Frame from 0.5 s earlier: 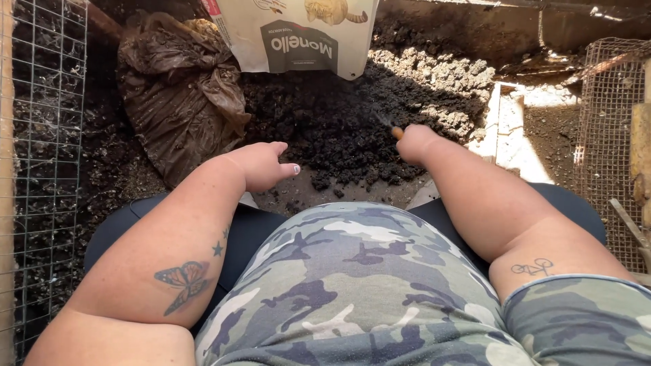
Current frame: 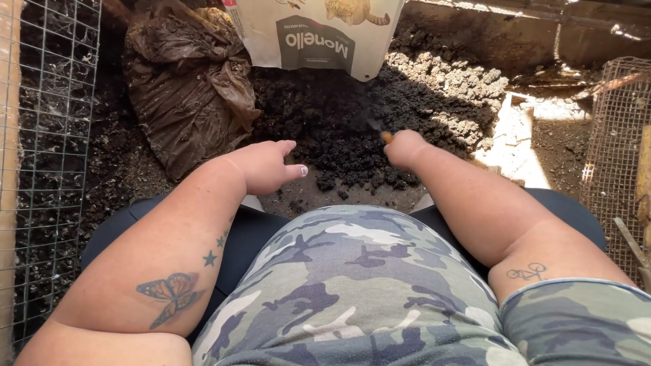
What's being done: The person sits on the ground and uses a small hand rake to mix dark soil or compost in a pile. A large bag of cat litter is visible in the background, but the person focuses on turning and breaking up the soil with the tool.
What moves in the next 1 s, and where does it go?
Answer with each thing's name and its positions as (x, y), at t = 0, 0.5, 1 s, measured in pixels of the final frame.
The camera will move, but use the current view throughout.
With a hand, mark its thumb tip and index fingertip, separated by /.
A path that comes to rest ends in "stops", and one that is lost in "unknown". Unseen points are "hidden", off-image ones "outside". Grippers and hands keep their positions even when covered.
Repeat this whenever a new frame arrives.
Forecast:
small hand rake with orange handle: (379, 131) (324, 129) (414, 102)
right hand: (400, 161)/(395, 154) (333, 149)/(341, 140) (436, 114)/(436, 120)

